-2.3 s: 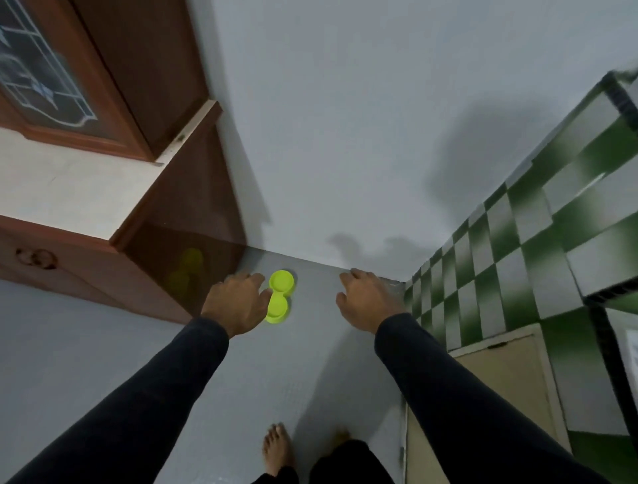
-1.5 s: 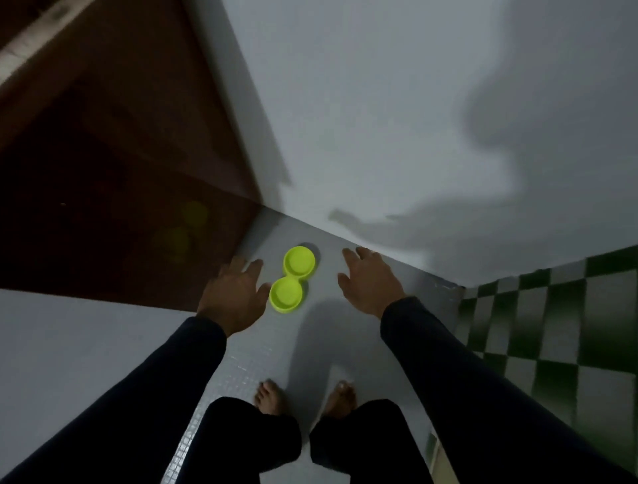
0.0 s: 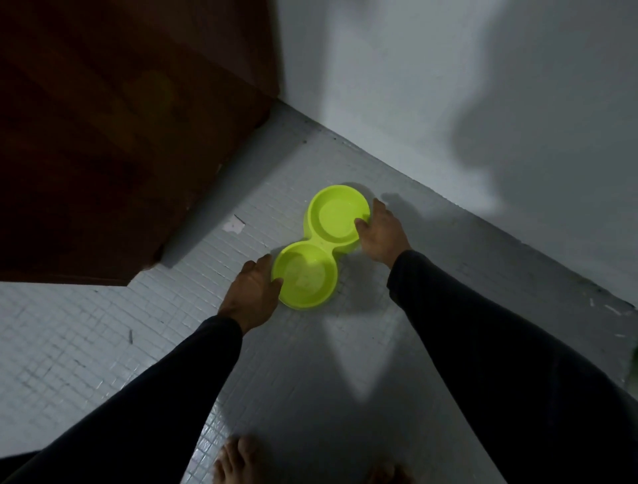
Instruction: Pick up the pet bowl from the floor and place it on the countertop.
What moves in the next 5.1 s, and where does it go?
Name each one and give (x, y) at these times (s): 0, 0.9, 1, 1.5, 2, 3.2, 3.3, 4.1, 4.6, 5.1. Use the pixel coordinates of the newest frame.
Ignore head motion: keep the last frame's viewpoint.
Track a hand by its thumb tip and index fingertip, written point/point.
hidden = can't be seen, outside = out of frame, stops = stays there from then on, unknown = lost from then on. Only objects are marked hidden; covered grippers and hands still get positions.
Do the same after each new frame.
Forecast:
left hand: (280, 278)/(264, 261) (270, 264)/(269, 247) (268, 257)/(269, 239) (261, 231)/(260, 220) (262, 228)/(267, 223) unknown
right hand: (358, 221)/(378, 203) (365, 226)/(374, 201) (371, 233)/(376, 204) (388, 235)/(384, 231) (400, 244)/(393, 236) unknown

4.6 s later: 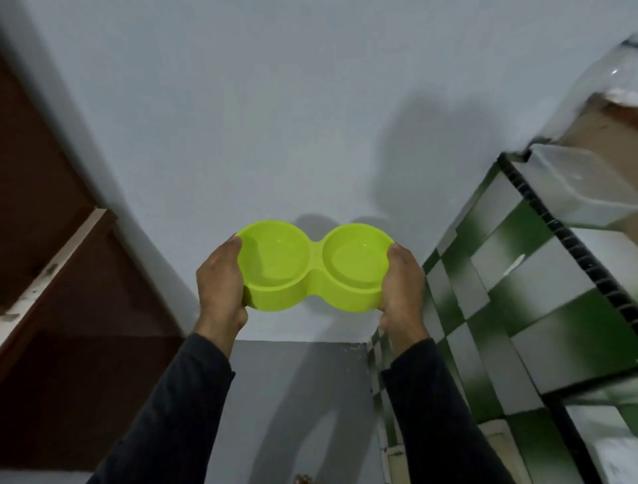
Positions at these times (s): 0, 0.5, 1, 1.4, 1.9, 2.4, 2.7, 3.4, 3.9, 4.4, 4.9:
lime green double pet bowl: (315, 263) (371, 315) outside outside hidden hidden hidden hidden hidden hidden hidden
left hand: (237, 239)/(241, 236) (303, 258)/(306, 260) (416, 364)/(417, 369) outside unknown
right hand: (393, 248)/(383, 244) (480, 337)/(464, 324) outside unknown

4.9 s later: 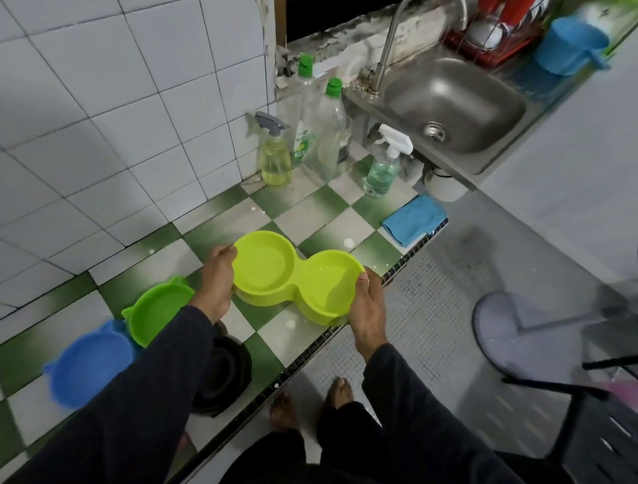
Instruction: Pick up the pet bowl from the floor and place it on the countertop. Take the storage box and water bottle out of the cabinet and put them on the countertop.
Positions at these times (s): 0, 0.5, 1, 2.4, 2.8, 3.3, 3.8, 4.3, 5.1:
left hand: (234, 249)/(237, 246) (240, 240)/(247, 235) (250, 247)/(255, 235) (268, 263)/(253, 244) (264, 264)/(250, 251) (260, 280)/(246, 262) (260, 351)/(238, 330) outside outside
right hand: (366, 272)/(362, 266) (349, 280)/(348, 273) (344, 285)/(346, 288) (343, 279)/(353, 276) (342, 270)/(354, 262) (341, 268)/(349, 257) (345, 303)/(350, 285) (291, 428)/(295, 394) outside

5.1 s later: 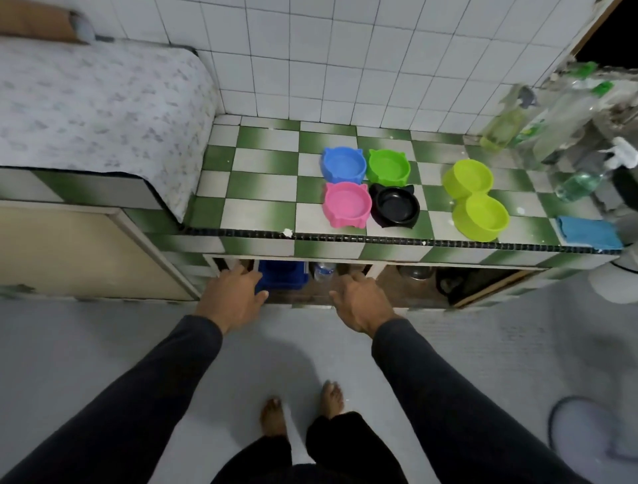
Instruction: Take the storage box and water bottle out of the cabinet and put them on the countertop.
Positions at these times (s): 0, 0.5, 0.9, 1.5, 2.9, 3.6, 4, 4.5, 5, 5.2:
blue storage box with handle: (282, 274) (282, 274) (282, 274) (282, 274) (281, 267) (281, 268) (279, 284) (277, 313) (274, 320) (270, 311)
left hand: (266, 291)/(259, 277) (250, 314)/(244, 305) (255, 314)/(251, 302) (262, 307)/(255, 293) (267, 264)/(260, 253) (267, 265)/(260, 253) (265, 282)/(256, 269) (259, 312)/(249, 296) (249, 316)/(237, 296) (243, 305)/(229, 283)
right hand: (332, 291)/(343, 284) (307, 312)/(315, 305) (294, 310)/(301, 303) (294, 301)/(301, 292) (292, 265)/(300, 254) (292, 266)/(299, 255) (292, 282)/(298, 269) (291, 310)/(300, 294) (294, 314)/(305, 292) (292, 305)/(303, 279)

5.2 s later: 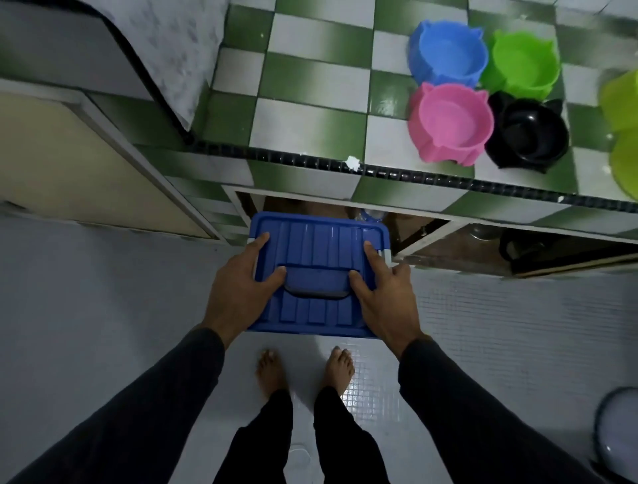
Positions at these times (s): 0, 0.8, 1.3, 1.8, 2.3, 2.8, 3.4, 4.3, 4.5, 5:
blue storage box with handle: (316, 274) (300, 169) (304, 72) outside outside stops
left hand: (281, 266)/(260, 231) (235, 144)/(196, 78) (239, 22)/outside outside outside outside outside outside outside (315, 117)/(299, 89)
right hand: (353, 273)/(373, 237) (368, 162)/(388, 107) (377, 74)/(371, 37) outside outside outside outside outside outside (427, 137)/(436, 125)

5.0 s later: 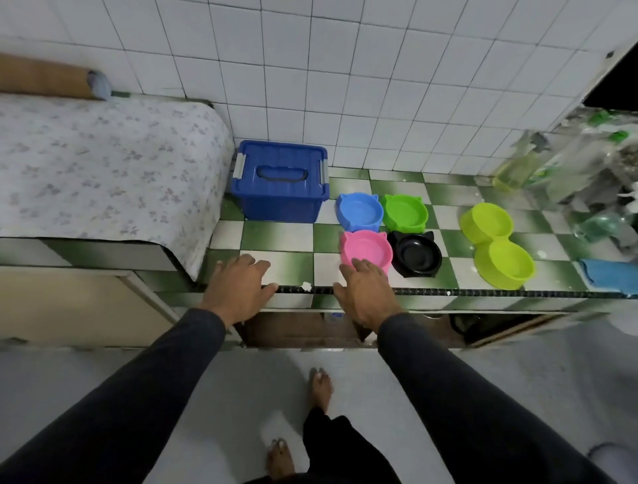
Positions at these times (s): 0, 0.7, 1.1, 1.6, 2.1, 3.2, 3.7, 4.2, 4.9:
left hand: (275, 282)/(266, 263) (333, 377)/(319, 355) (344, 392)/(331, 372) (331, 375)/(321, 360) (328, 359)/(322, 343) (344, 327)/(335, 306) (345, 321)/(338, 304) (344, 320)/(337, 305) (347, 337)/(340, 319)
right hand: (338, 284)/(345, 273) (392, 372)/(396, 356) (394, 385)/(398, 371) (365, 373)/(370, 361) (348, 348)/(352, 339) (336, 308)/(343, 295) (334, 308)/(335, 294) (332, 306)/(335, 294) (334, 319)/(338, 308)

